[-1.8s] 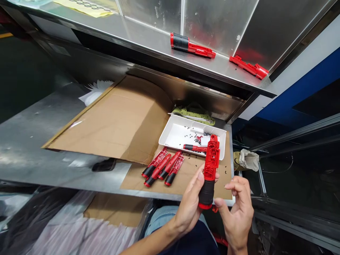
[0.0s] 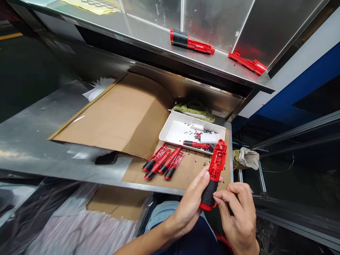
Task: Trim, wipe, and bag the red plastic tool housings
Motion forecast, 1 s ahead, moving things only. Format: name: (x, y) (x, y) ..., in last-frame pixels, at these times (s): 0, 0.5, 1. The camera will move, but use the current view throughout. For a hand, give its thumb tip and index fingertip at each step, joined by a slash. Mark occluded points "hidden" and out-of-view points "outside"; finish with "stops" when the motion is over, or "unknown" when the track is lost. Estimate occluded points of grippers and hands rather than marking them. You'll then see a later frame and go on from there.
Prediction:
red tool housing with black grip: (214, 175) (217, 178) (221, 184)
left hand: (212, 170)/(218, 165) (216, 172)/(221, 178) (222, 177)/(226, 183)
right hand: (222, 194)/(216, 198) (244, 196)/(236, 196) (215, 200)/(213, 199)

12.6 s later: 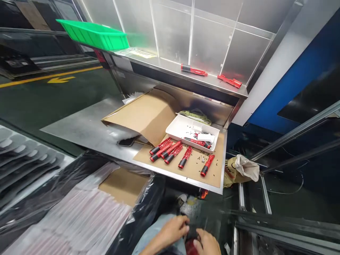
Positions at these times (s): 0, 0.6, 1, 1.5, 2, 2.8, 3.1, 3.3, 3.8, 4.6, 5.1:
red tool housing with black grip: (185, 157) (183, 154) (184, 151) (181, 146) (167, 146) (171, 147) (173, 149) (174, 149) (176, 151) (177, 155) (177, 156)
left hand: (187, 229)/(190, 227) (183, 159)/(184, 158) (177, 154)/(185, 161) (177, 155)/(187, 148) (180, 136)/(189, 147) (184, 140)/(187, 153) (187, 141)/(189, 153) (187, 143)/(190, 155) (188, 144)/(192, 156) (190, 147)/(192, 157) (190, 148)/(188, 158)
right hand: (197, 244)/(194, 232) (188, 178)/(189, 179) (194, 149)/(192, 149) (190, 146)/(184, 148) (196, 146)/(198, 141) (187, 147)/(190, 148) (188, 149)/(191, 151) (187, 147)/(190, 152) (189, 150)/(190, 152) (191, 152)/(193, 155) (193, 152)/(193, 153)

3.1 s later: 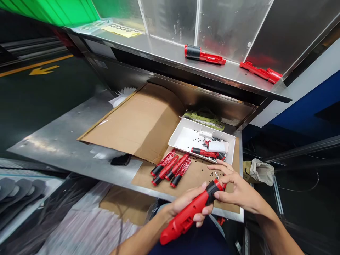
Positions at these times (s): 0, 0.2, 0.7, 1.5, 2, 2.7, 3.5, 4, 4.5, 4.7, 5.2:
red tool housing with black grip: (192, 211) (192, 210) (194, 207) (196, 209) (195, 207) (194, 204) (196, 204) (196, 200) (196, 198) stops
left hand: (208, 181)/(213, 200) (207, 181)/(213, 200) (209, 181)/(216, 197) (210, 181)/(214, 198) (209, 181)/(209, 200) (207, 181)/(211, 196) (205, 184)/(206, 211) (205, 181)/(211, 200) (206, 178)/(213, 193) (205, 177)/(213, 191) (207, 179)/(213, 196)
right hand: (212, 196)/(215, 197) (210, 197)/(213, 197) (213, 196)/(213, 196) (214, 192)/(217, 197) (215, 187)/(214, 190) (215, 185)/(209, 190) (207, 206)/(207, 203) (210, 193)/(211, 196) (211, 188)/(210, 190) (211, 191)/(212, 190) (207, 195)/(212, 193)

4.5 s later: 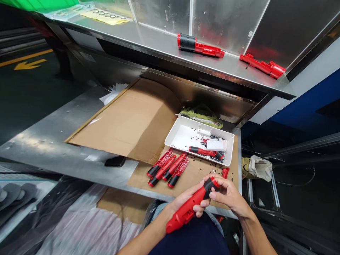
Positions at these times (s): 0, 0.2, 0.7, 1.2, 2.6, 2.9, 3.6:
red tool housing with black grip: (192, 205) (192, 204) (194, 204) (194, 204) (192, 198) (198, 178) (185, 170)
left hand: (203, 181)/(211, 196) (203, 180)/(212, 194) (205, 182)/(212, 200) (205, 183)/(212, 202) (184, 174)/(200, 189) (175, 175)/(176, 167) (200, 183)/(203, 181)
right hand: (209, 194)/(208, 195) (209, 197)/(210, 194) (204, 202)/(210, 198) (208, 203)/(210, 196) (209, 198)/(206, 187) (200, 187)/(197, 187) unknown

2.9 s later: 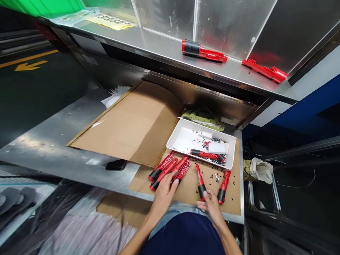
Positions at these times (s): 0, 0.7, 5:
red tool housing with black grip: (200, 181) (191, 175) (191, 175)
red tool housing with black grip: (224, 186) hidden (238, 185)
small metal clippers: (216, 177) (216, 177) (298, 234)
left hand: (177, 179)/(178, 170) (202, 187)/(206, 184) (228, 176)/(232, 183)

